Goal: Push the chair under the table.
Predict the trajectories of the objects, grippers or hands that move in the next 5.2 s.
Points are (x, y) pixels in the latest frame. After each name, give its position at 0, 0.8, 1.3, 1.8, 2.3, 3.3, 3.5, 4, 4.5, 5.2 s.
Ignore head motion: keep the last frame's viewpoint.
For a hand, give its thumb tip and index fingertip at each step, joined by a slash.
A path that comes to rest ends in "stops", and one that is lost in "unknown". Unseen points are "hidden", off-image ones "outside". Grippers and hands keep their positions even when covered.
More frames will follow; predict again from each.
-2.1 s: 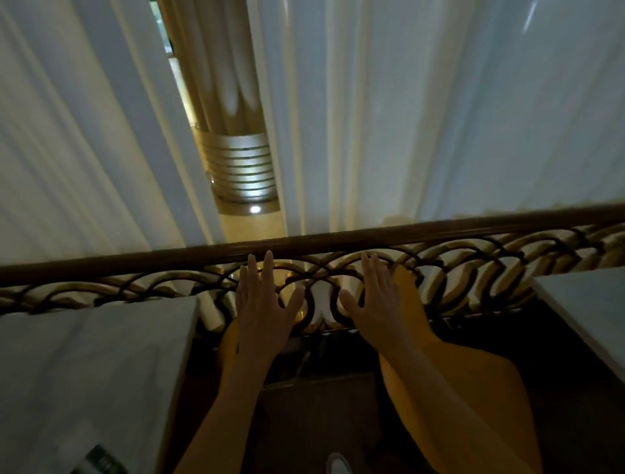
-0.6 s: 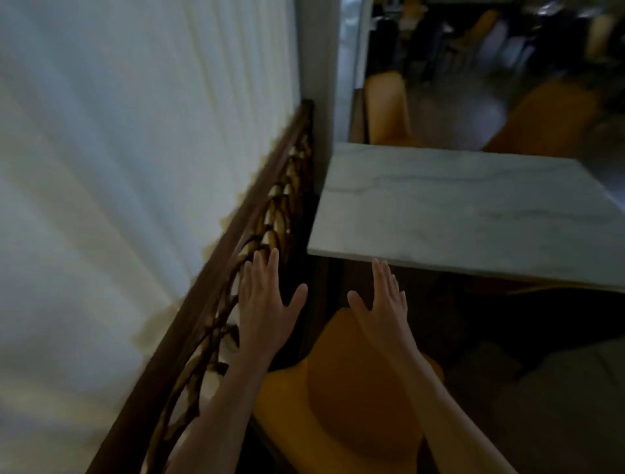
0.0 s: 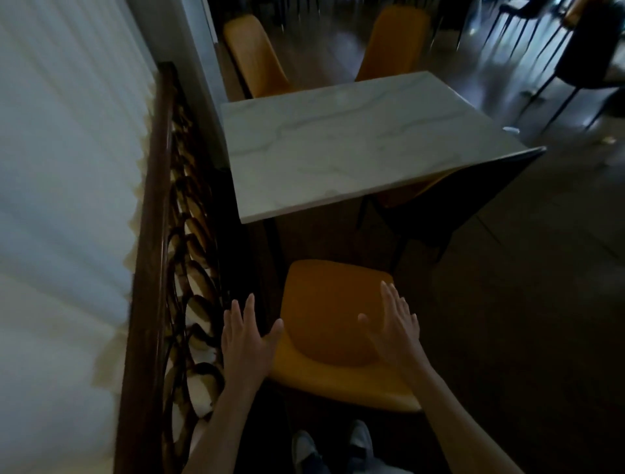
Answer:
orange chair with black back: (334, 337) (334, 339) (337, 335) (352, 288) (364, 241) (363, 200) (363, 195) (366, 189) (367, 180) (406, 133)
left hand: (284, 317)/(249, 294) (287, 357)/(253, 366) (291, 359)/(256, 360) (313, 307)/(274, 311) (333, 257)/(298, 268) (330, 195)/(304, 213) (328, 191)/(303, 209) (331, 188)/(307, 206) (329, 184)/(303, 202) (428, 46)/(406, 16)
right hand: (359, 312)/(384, 280) (392, 388)/(404, 396) (399, 383)/(412, 389) (416, 316)/(421, 319) (419, 251)/(427, 257) (403, 186)/(410, 197) (402, 180)/(410, 192) (403, 179)/(411, 188) (405, 168)/(420, 177) (460, 52)/(490, 27)

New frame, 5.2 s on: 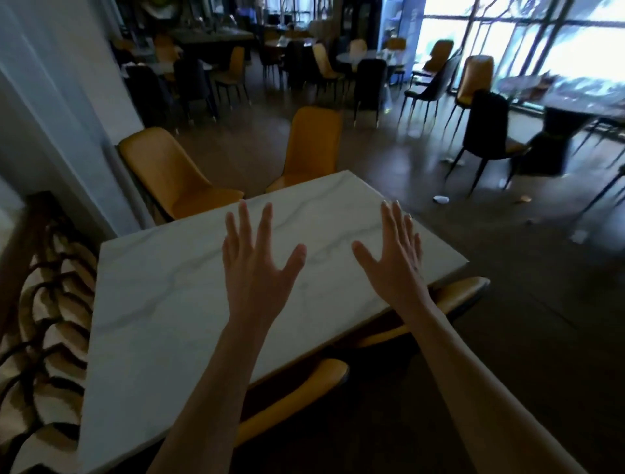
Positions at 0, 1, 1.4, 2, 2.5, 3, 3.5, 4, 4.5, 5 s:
left hand: (304, 242)/(264, 202) outside/(621, 107) (604, 101)/(584, 77) (523, 70)/(506, 53) (468, 57)/(454, 45) (415, 48)/(402, 39) (378, 44)/(366, 36) (344, 44)/(332, 38) (301, 48)/(289, 42) (293, 57)/(288, 56)
right hand: (354, 240)/(387, 200) outside outside (535, 71)/(548, 51) (473, 59)/(479, 43) (420, 52)/(424, 39) (382, 49)/(384, 38) (348, 47)/(349, 38) (302, 48)/(298, 39) (286, 59)/(274, 53)

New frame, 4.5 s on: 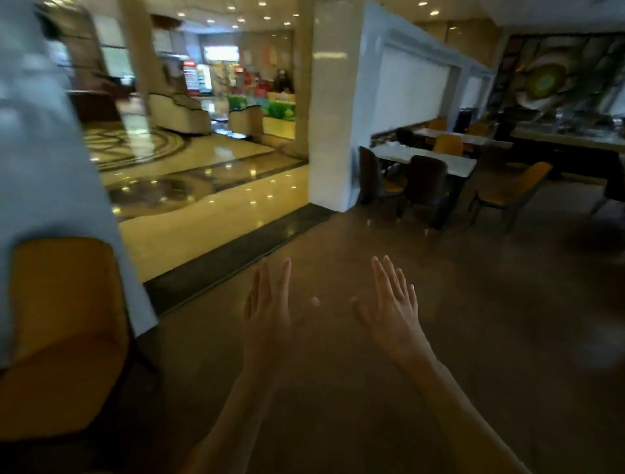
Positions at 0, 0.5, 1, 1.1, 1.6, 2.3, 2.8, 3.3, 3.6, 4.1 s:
left hand: (319, 297)/(282, 257) (152, 335)/(74, 331) outside outside outside outside outside outside outside outside
right hand: (352, 294)/(377, 254) (173, 310)/(176, 264) (111, 433)/(94, 381) (131, 443)/(123, 400) outside outside (157, 462)/(160, 454) (83, 452)/(91, 448) (37, 453)/(48, 447) outside

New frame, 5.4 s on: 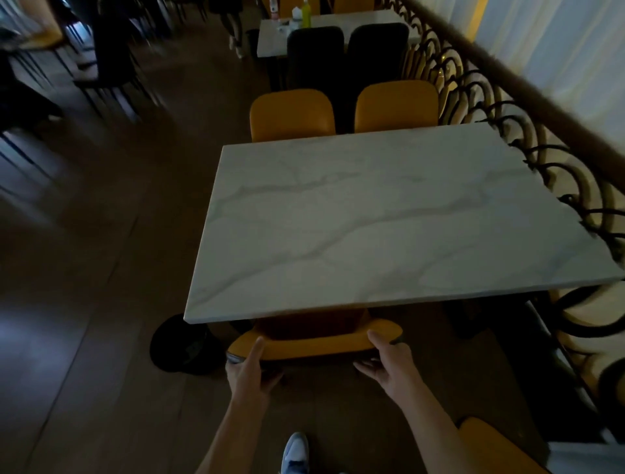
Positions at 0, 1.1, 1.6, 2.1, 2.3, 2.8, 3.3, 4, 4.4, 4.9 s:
left hand: (267, 339)/(247, 345) (261, 323)/(229, 332) (281, 293)/(233, 257) (235, 352)/(117, 267) outside/(9, 425) unknown
right hand: (364, 336)/(370, 339) (365, 315)/(391, 317) (356, 277)/(399, 239) (321, 334)/(396, 210) outside/(403, 330) unknown

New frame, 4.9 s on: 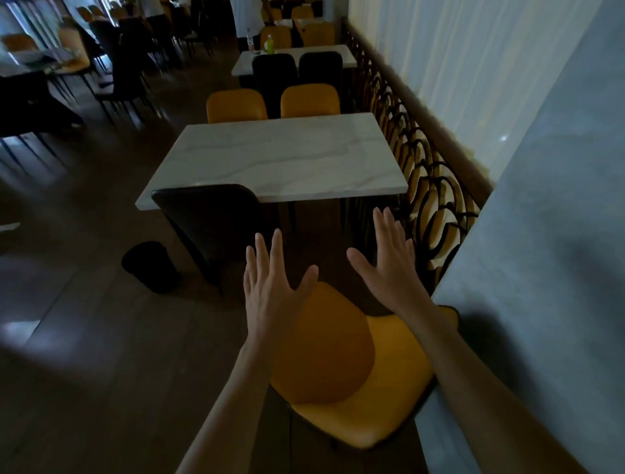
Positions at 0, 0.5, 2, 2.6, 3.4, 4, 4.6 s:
orange chair with black back: (352, 364) (352, 364) (348, 357) (333, 338) (328, 302) (325, 268) (326, 245)
left hand: (317, 265)/(273, 229) (360, 377)/(311, 384) (384, 407)/(366, 423) (335, 372)/(323, 386) (292, 303)/(284, 312) (287, 254)/(282, 260) (293, 213)/(286, 225)
right hand: (350, 248)/(377, 209) (419, 337)/(446, 313) (425, 343)/(432, 343) (394, 335)/(398, 341) (353, 295)/(360, 299) (360, 240)/(358, 252) (356, 205)/(358, 214)

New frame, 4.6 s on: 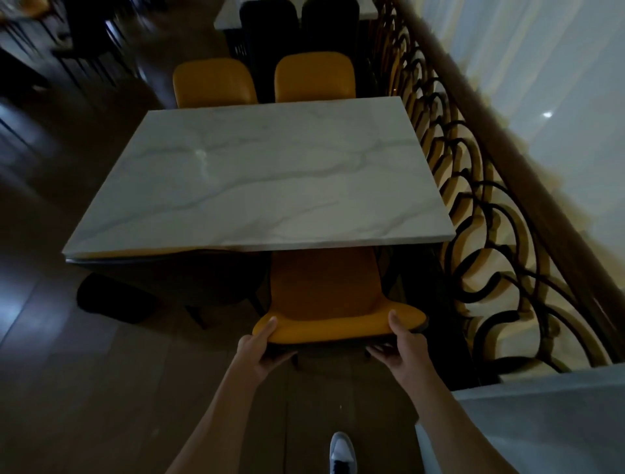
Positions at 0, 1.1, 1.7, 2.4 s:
orange chair with black back: (332, 301) (325, 249) stops
left hand: (281, 321)/(270, 330) (277, 245)/(270, 255) (278, 242)/(272, 253) (268, 227)/(250, 236)
right hand: (386, 315)/(387, 320) (362, 239)/(365, 250) (363, 237)/(369, 247) (374, 224)/(407, 236)

